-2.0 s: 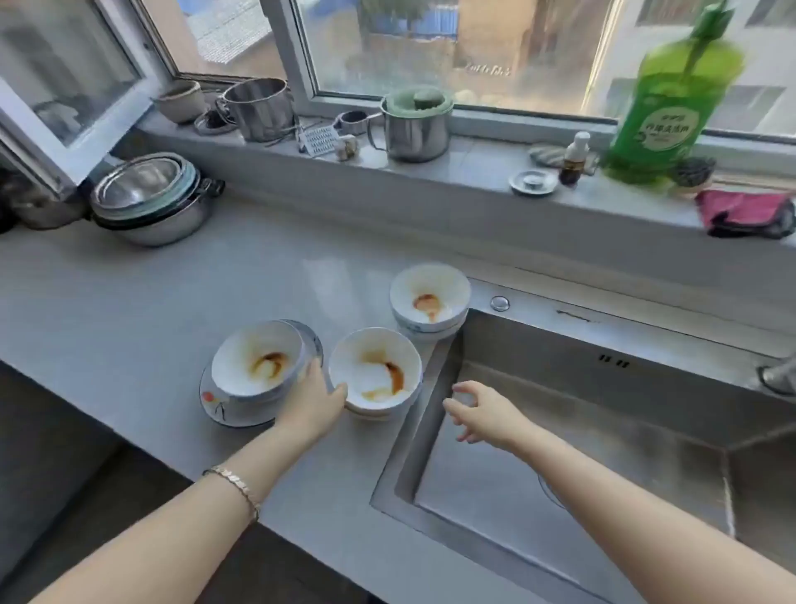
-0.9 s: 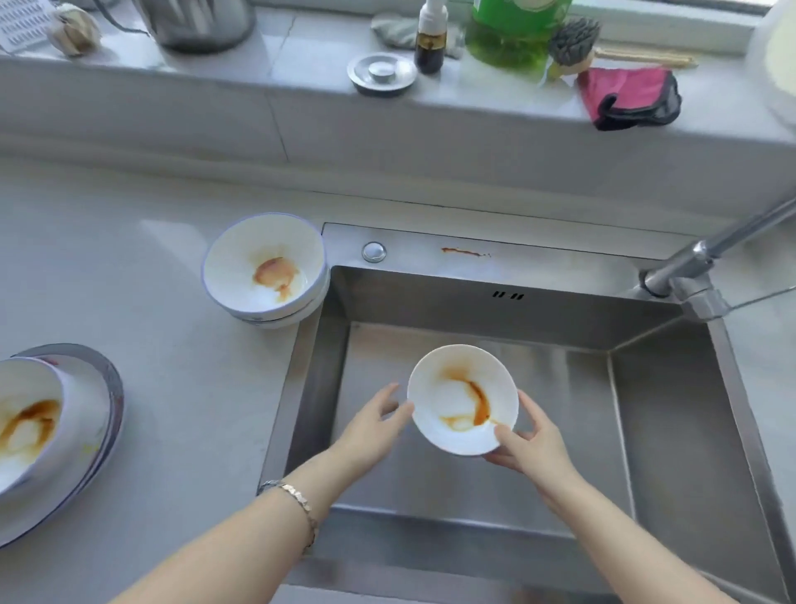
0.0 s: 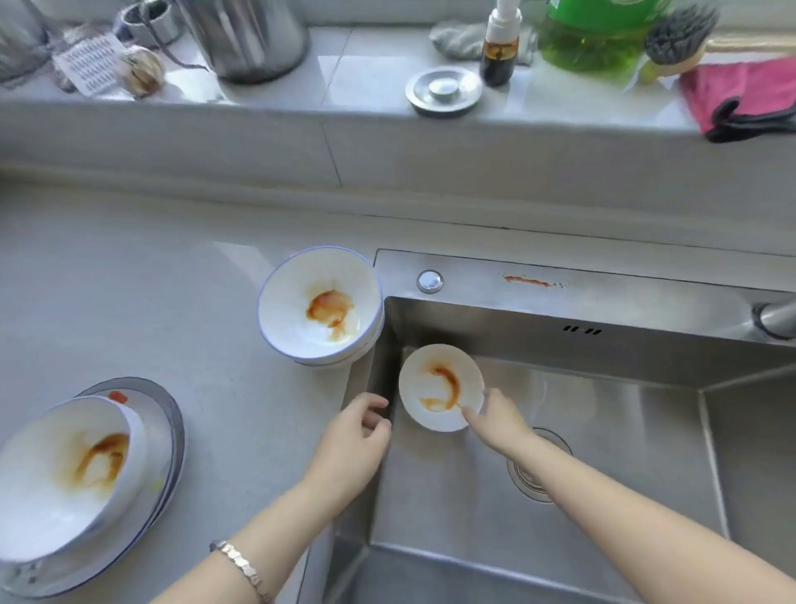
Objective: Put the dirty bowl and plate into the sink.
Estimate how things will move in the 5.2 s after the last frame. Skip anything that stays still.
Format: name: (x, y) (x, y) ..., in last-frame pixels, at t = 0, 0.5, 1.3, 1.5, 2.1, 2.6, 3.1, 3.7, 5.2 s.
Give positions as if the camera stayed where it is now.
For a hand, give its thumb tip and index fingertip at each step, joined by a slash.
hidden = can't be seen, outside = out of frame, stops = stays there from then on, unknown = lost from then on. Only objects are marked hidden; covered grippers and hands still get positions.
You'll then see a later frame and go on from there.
blue-rimmed white bowl: (321, 304) (321, 305) (579, 435) (552, 413) (547, 408) stops
plain white bowl: (341, 360) (331, 363) hidden hidden hidden (481, 438) (481, 438) hidden hidden
wide blue-rimmed bowl: (65, 477) (65, 477) (65, 477) (65, 477) (65, 477) (65, 477) (120, 434) (325, 414) (471, 527)
floral plate with dark rim: (131, 498) (131, 498) (131, 498) (131, 498) (131, 498) (131, 498) (142, 464) (153, 450) (479, 461)
left hand: (382, 420)/(389, 405) (288, 334)/(287, 299) (480, 454)/(481, 450) (456, 460)/(458, 455) (411, 453)/(419, 443) outside (28, 550)/(36, 522) (47, 532)/(49, 511) (428, 479)/(427, 443)
right hand: (463, 407)/(477, 398) (351, 332)/(360, 302) (610, 474)/(619, 435) (575, 451)/(587, 420) (519, 489)/(520, 486) (98, 487)/(137, 441) (156, 469)/(145, 427) (373, 461)/(361, 422) (589, 491)/(578, 492)

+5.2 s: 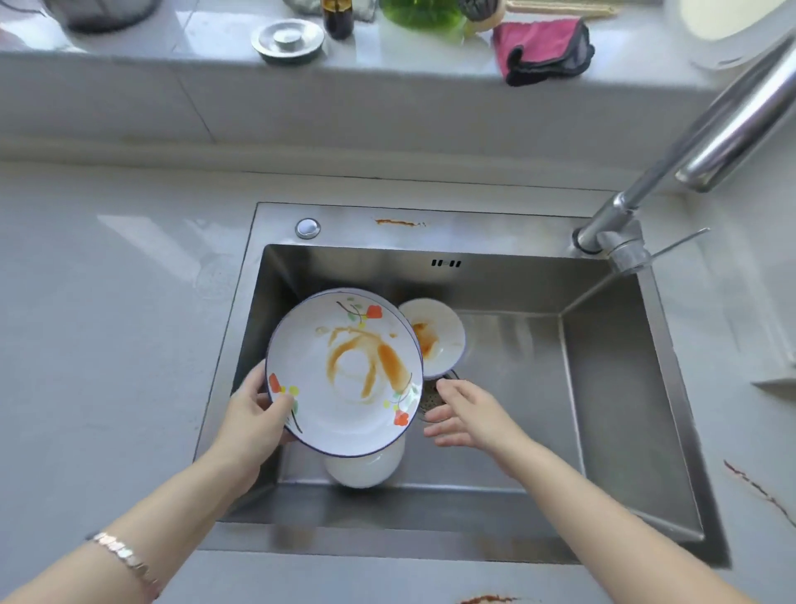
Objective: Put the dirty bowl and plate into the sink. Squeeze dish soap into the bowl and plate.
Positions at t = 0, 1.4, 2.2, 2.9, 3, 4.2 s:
floral plate with dark rim: (345, 372) (521, 362) (527, 353) stops
green dish soap pump bottle: outside outside outside outside outside (411, 428)
left hand: (292, 389)/(292, 359) (489, 380)/(482, 362) (374, 226)/(383, 235) outside outside (376, 475)/(385, 359)
right hand: (435, 383)/(430, 387) (553, 406)/(559, 398) (456, 226)/(447, 232) outside outside (349, 453)/(395, 316)

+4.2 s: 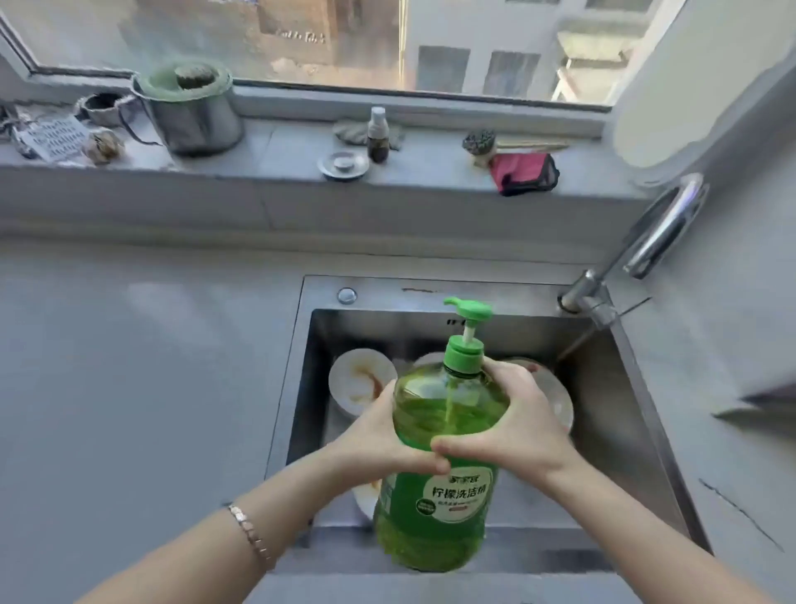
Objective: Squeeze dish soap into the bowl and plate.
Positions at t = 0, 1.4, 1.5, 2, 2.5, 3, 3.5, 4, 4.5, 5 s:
green dish soap pump bottle: (442, 461) (386, 579) (386, 580) (406, 536) (459, 466) (452, 450) (450, 453) (378, 458) (379, 463) (465, 446)
left hand: (449, 472)/(443, 391) (409, 537)/(395, 495) (409, 539)/(395, 497) (428, 483)/(413, 449) (468, 421)/(452, 397) (454, 415)/(446, 396) (458, 411)/(449, 398) (383, 419)/(370, 395) (386, 422)/(369, 401) (477, 420)/(458, 384)
right hand: (431, 454)/(455, 358) (423, 433)/(417, 428) (423, 438)/(416, 434) (455, 392)/(448, 376) (471, 340)/(463, 338) (464, 339)/(457, 335) (459, 344)/(455, 341) (380, 340)/(376, 334) (379, 349)/(377, 345) (484, 332)/(479, 326)

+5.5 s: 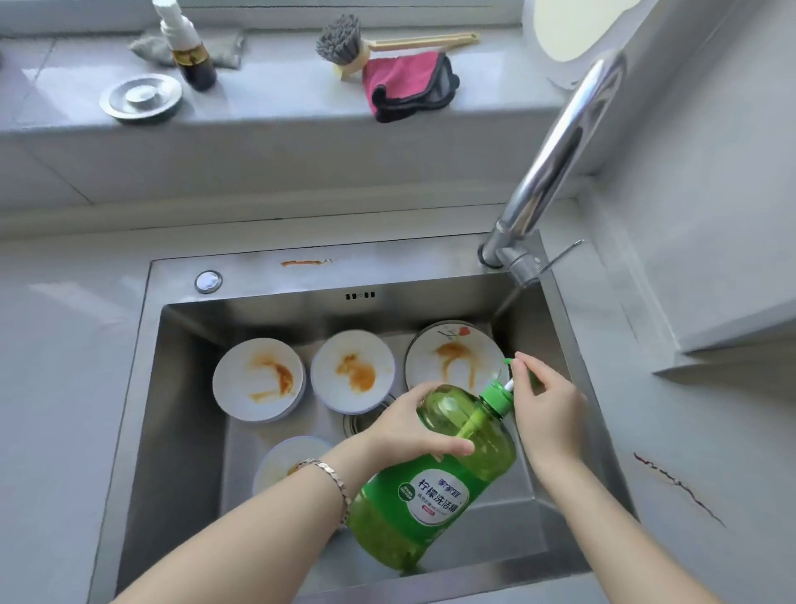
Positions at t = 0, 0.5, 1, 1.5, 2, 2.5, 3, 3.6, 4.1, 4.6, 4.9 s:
floral plate with dark rim: (455, 361) (455, 361) (455, 361) (455, 361) (456, 373) (456, 408) (411, 461) (379, 459) stops
green dish soap pump bottle: (429, 479) (454, 464) (437, 464) (328, 388) (302, 400) (287, 408) (263, 415) (285, 411) (495, 460) (478, 452) (469, 454)
left hand: (473, 450)/(452, 389) (477, 423)/(459, 385) (473, 427)/(450, 383) (358, 417)/(301, 349) (331, 432)/(270, 368) (317, 440)/(253, 378) (296, 447)/(226, 385) (322, 459)/(260, 366) (524, 453)/(490, 373) (508, 445)/(472, 384) (506, 456)/(473, 391)
right hand: (519, 361)/(516, 351) (500, 321)/(494, 314) (494, 337)/(489, 328) (475, 434)/(479, 444) (460, 414)/(463, 422) (509, 433)/(503, 421) (467, 459)/(453, 451) (435, 429)/(440, 407) (510, 328)/(509, 308) (495, 335)/(484, 331) (501, 347)/(496, 343)

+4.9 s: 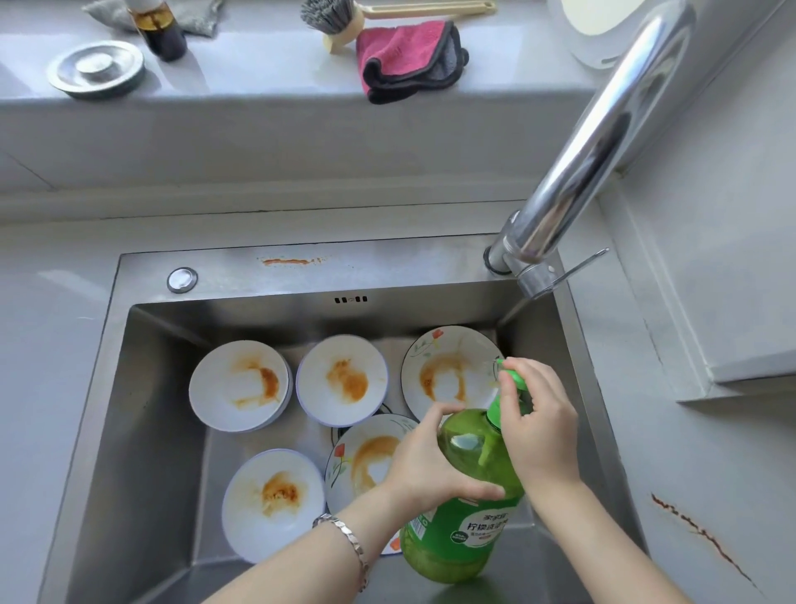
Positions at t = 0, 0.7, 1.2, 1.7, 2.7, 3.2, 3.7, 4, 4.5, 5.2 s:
small white bowl: (239, 386) (239, 386) (239, 386) (239, 386) (239, 386) (229, 383) (228, 390) (276, 410) (371, 496) (377, 500)
blue-rimmed white bowl: (342, 380) (342, 380) (342, 380) (352, 383) (433, 388) (442, 387) stops
green dish soap pump bottle: (463, 492) (421, 503) (188, 470) (192, 485) (157, 464) (123, 480) (116, 484) (120, 503) (185, 490) (277, 492)
left hand: (505, 497)/(472, 415) (456, 509)/(425, 415) (223, 513)/(162, 427) (223, 519)/(167, 438) (195, 499)/(119, 428) (163, 506)/(84, 447) (156, 514)/(75, 455) (169, 535)/(80, 468) (221, 524)/(147, 451) (294, 479)/(271, 378)
right hand: (506, 371)/(501, 364) (453, 379)/(451, 356) (358, 418)/(390, 405) (394, 415)/(396, 392) (429, 430)/(455, 403) (256, 401)/(294, 382) (274, 409)/(287, 384) (336, 426)/(343, 392) (419, 498)/(414, 464) (271, 331)/(273, 272)

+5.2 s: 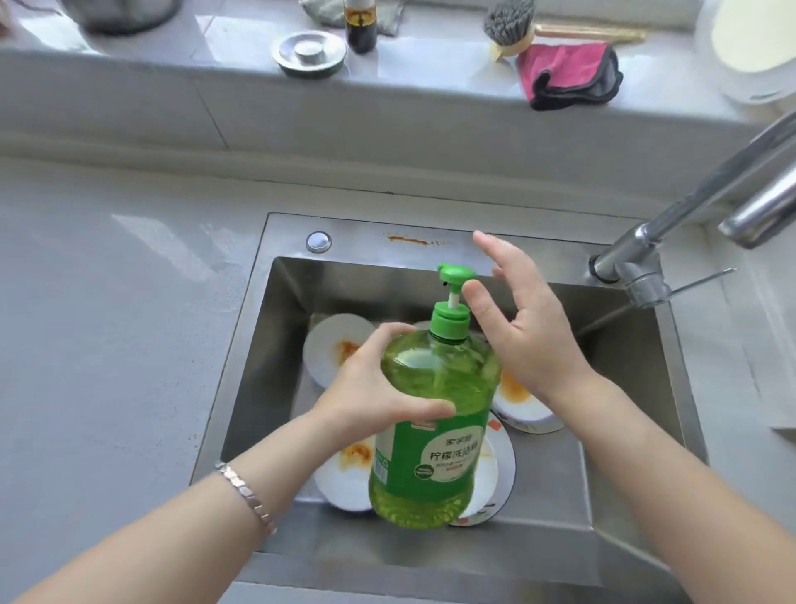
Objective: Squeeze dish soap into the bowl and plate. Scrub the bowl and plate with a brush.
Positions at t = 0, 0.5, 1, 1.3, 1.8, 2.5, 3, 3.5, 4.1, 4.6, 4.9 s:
green dish soap pump bottle: (432, 423) (460, 468) (457, 469) (457, 468) (361, 467) (359, 462) (395, 321) (344, 167) (323, 149) stops
wooden-handled dish brush: (529, 30) (529, 30) (529, 30) (529, 30) (529, 30) (529, 30) (529, 30) (529, 30) (529, 30) (527, 38) (540, 3)
left hand: (455, 413)/(426, 331) (466, 436)/(449, 382) (465, 431)/(444, 382) (462, 435)/(442, 387) (361, 424)/(354, 370) (357, 422)/(349, 371) (402, 343)/(392, 237) (309, 282)/(306, 276) (433, 211)/(425, 213) (475, 126)/(467, 133) (471, 133)/(467, 142)
right hand: (467, 284)/(468, 237) (463, 326)/(454, 317) (463, 329)/(454, 321) (459, 336)/(451, 327) (368, 315)/(360, 306) (365, 325)/(357, 317) (407, 212)/(395, 178) (334, 40)/(323, 5) (474, 153)/(470, 159) (552, 37)/(536, 24) (552, 3)/(548, 7)

